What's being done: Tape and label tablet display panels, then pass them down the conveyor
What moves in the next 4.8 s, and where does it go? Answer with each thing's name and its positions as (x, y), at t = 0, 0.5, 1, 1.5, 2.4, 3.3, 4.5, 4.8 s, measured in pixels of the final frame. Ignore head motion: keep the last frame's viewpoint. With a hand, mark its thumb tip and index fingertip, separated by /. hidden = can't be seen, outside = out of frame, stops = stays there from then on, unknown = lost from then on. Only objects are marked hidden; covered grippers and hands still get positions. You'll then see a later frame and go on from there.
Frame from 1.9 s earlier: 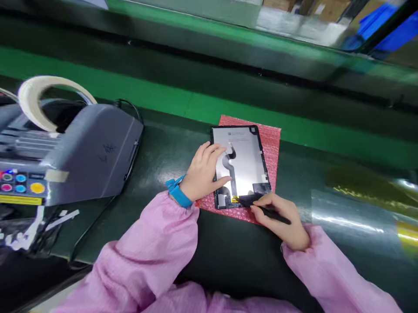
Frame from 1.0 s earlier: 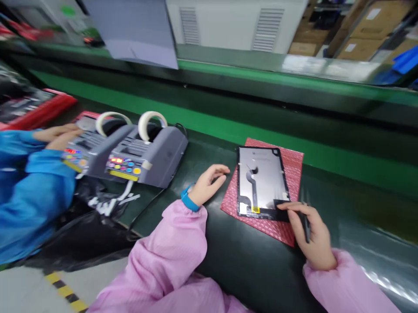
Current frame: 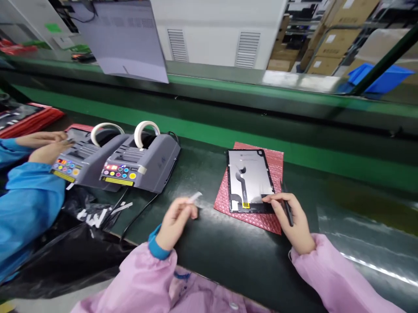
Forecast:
tablet display panel: (251, 181) (251, 181) (251, 181) (251, 181) (251, 181) (251, 181) (257, 175) (254, 180)
black tweezers: (287, 205) (278, 188) (257, 174) (253, 174) (252, 174) (247, 175) (288, 178) (287, 185)
white tape strip: (194, 198) (247, 189) (241, 181) (238, 179) (239, 178) (238, 178) (247, 167) (249, 171)
left hand: (191, 208)/(193, 203) (242, 199)/(254, 190) (224, 179)/(232, 177) (228, 187)/(237, 185) (230, 191)/(239, 187) (230, 191)/(239, 187) (233, 191)/(230, 171) (233, 193)/(233, 173)
right hand: (273, 203)/(271, 201) (254, 189)/(272, 192) (240, 180)/(256, 179) (239, 176)/(252, 178) (239, 175)/(248, 178) (246, 185)/(236, 177) (278, 173)/(284, 177) (280, 182)/(288, 186)

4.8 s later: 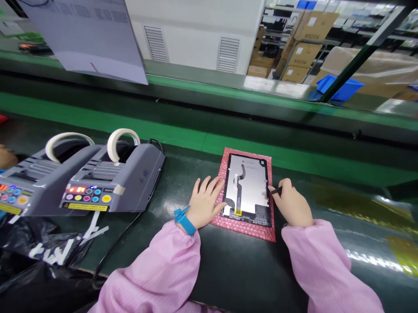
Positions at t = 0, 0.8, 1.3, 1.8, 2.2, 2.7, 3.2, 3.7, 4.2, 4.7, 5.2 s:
tablet display panel: (247, 189) (251, 147) (263, 131) stops
pink bubble wrap sleeve: (244, 194) (249, 156) (259, 135) stops
black tweezers: (277, 190) (286, 155) (337, 184) (382, 249) (364, 260) (357, 258) (359, 260) (359, 259) (357, 257) (367, 262) (349, 249)
white tape strip: (239, 178) (244, 143) hidden hidden hidden hidden hidden hidden hidden hidden hidden
small yellow tape piece: hidden hidden hidden (314, 237) (314, 237) (314, 237) (314, 237) (314, 237) (314, 237) (317, 237) (307, 227)
left hand: (225, 203)/(224, 182) (225, 201)/(224, 183) (222, 199)/(224, 184) (286, 230)/(294, 221) (302, 240)/(313, 230) stops
right hand: (270, 188)/(278, 191) (271, 150)/(286, 153) (328, 170)/(309, 174) (362, 231)/(356, 238) (341, 243)/(343, 253) (334, 241)/(337, 250) (336, 241)/(337, 251) (333, 241)/(338, 253) (333, 238)/(337, 250) (347, 240)/(349, 256) (339, 233)/(335, 244)

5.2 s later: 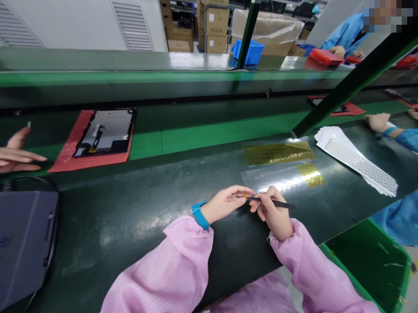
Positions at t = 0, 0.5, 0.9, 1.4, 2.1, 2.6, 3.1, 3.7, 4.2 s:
black tweezers: (272, 203) (271, 200) (271, 200) (277, 195) (272, 198) (276, 194) (311, 186) (303, 188) (266, 180)
small yellow tape piece: (246, 197) (244, 197) (245, 197) (243, 194) (243, 188) (251, 192) (323, 176) (290, 165) (266, 156)
left hand: (248, 201)/(254, 194) (250, 199)/(247, 199) (250, 199)/(245, 199) (247, 195)/(242, 196) (246, 190)/(242, 192) (243, 188)/(241, 182) (245, 191)/(245, 190) (242, 191)/(241, 190) (201, 193)/(204, 191)
right hand: (262, 194)/(264, 202) (261, 192)/(263, 201) (259, 193)/(264, 202) (271, 188)/(271, 196) (259, 191)/(262, 194) (267, 186)/(266, 194) (299, 179)/(304, 177) (293, 186)/(294, 183) (261, 177)/(258, 178)

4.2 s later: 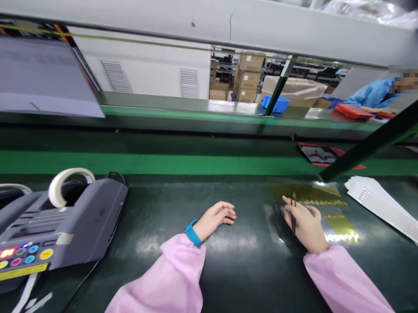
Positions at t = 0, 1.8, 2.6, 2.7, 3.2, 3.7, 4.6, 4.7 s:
black tweezers: (293, 213) (250, 176) (238, 204) stops
small yellow tape piece: (293, 190) (234, 176) (217, 213) stops
tablet display panel: (319, 154) hidden (216, 191) stops
pink bubble wrap sleeve: (332, 157) hidden (218, 207) stops
right hand: (288, 209)/(285, 210) (250, 168)/(239, 176) (226, 205)/(232, 212) (226, 206)/(231, 212) (224, 207)/(229, 213) (223, 210)/(228, 214) (225, 209)/(229, 213) (229, 207)/(233, 210)

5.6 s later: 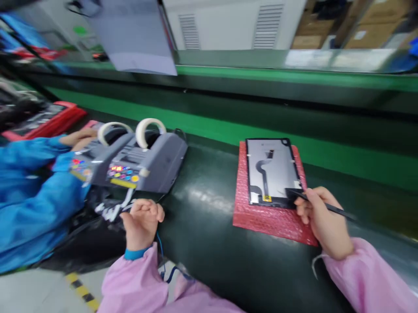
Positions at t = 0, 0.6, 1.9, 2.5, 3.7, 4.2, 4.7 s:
black tweezers: (323, 205) (336, 209) (276, 164) (280, 151) (347, 110) hidden hidden
small yellow tape piece: (266, 198) (266, 198) (266, 198) (266, 198) (273, 145) (284, 122) (284, 122)
tablet display panel: (273, 172) (273, 172) (273, 172) (273, 172) (298, 114) (299, 109) (299, 109)
pink bubble wrap sleeve: (273, 191) (273, 191) (273, 191) (273, 191) (285, 130) (293, 117) (293, 117)
white tape strip: (128, 198) (127, 210) (258, 165) (257, 165) hidden hidden hidden
left hand: (123, 210)/(151, 206) (159, 208)/(156, 213) (252, 187)/(260, 182) (254, 190)/(261, 181) (253, 187)/(252, 167) (248, 185)/(254, 171) (295, 230)/(309, 227)
right hand: (305, 190)/(307, 200) (318, 191)/(312, 193) (259, 163)/(273, 164) (265, 149)/(280, 149) (326, 105)/(344, 108) unknown

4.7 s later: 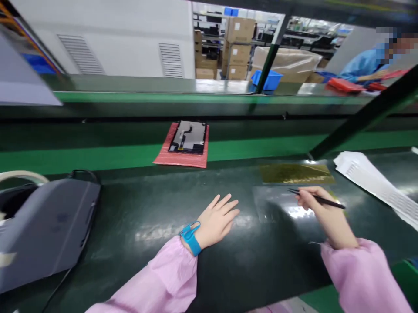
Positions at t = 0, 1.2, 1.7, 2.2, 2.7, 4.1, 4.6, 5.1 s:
black tweezers: hidden (307, 203) (308, 202) (312, 202) (297, 200) hidden (241, 212) (215, 225)
clear backing sheet with yellow tape pieces: (294, 205) (255, 207) (254, 208) (255, 208) (256, 210) (266, 214) stops
small yellow tape piece: hidden (283, 196) (283, 194) (282, 193) (269, 189) hidden (218, 198) (202, 201)
white tape strip: hidden hidden hidden hidden hidden (100, 265) (192, 182) (189, 183)
left hand: (231, 221)/(240, 213) (267, 246)/(270, 222) (267, 246)/(270, 221) (267, 246)/(270, 222) (268, 246)/(271, 222) (86, 278)/(86, 286) (195, 196)/(197, 187) (190, 196)/(193, 191)

